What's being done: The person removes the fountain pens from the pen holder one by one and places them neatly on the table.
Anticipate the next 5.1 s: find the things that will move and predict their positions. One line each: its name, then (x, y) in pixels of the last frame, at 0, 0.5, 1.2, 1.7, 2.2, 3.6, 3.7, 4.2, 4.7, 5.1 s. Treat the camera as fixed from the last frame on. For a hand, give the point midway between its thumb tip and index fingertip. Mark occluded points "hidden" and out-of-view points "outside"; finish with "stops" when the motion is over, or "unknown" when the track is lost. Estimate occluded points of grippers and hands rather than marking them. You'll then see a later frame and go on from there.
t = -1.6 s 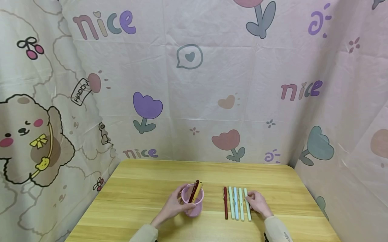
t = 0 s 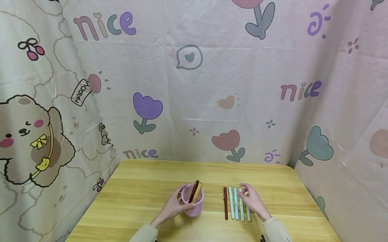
right hand: (236, 191) (227, 192) (211, 191) (202, 190) (197, 190) (195, 188) (195, 188) (197, 190) (200, 188) (203, 185)

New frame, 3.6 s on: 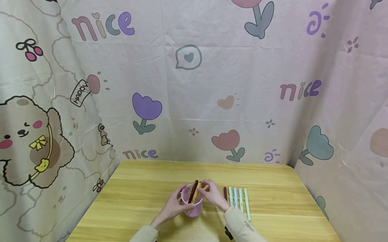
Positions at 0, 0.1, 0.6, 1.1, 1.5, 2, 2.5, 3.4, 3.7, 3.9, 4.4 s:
yellow fountain pen: (195, 195) (195, 195) (197, 195) (200, 193) (202, 191) (207, 187) (213, 184) (229, 184) (235, 186) (240, 187) (251, 191)
right hand: (195, 188) (195, 189) (197, 190) (200, 188) (203, 185) (207, 183) (214, 179) (227, 183) (232, 183) (236, 184) (245, 185)

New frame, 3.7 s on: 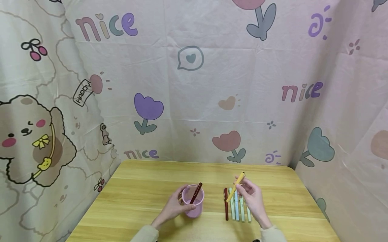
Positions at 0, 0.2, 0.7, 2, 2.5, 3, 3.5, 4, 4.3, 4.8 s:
yellow fountain pen: (236, 187) (242, 187) (251, 192) (256, 204) stops
right hand: (233, 184) (237, 184) (246, 186) (252, 199) stops

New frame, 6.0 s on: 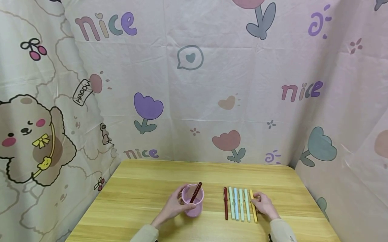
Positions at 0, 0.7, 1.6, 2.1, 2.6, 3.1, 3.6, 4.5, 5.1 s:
right hand: (250, 201) (250, 201) (251, 199) (245, 195) (226, 192) (207, 188) (197, 187) (194, 191) (199, 191)

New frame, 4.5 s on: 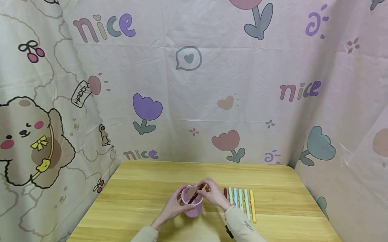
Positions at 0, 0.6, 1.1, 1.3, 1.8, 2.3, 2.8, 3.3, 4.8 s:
dark red fountain pen: (195, 195) (200, 191) (205, 187) (209, 186) (220, 183) (231, 183) (251, 185) (258, 190) (261, 204)
right hand: (194, 192) (198, 191) (208, 186) (212, 185) (225, 181) (234, 182) (248, 180) (254, 184) (256, 200)

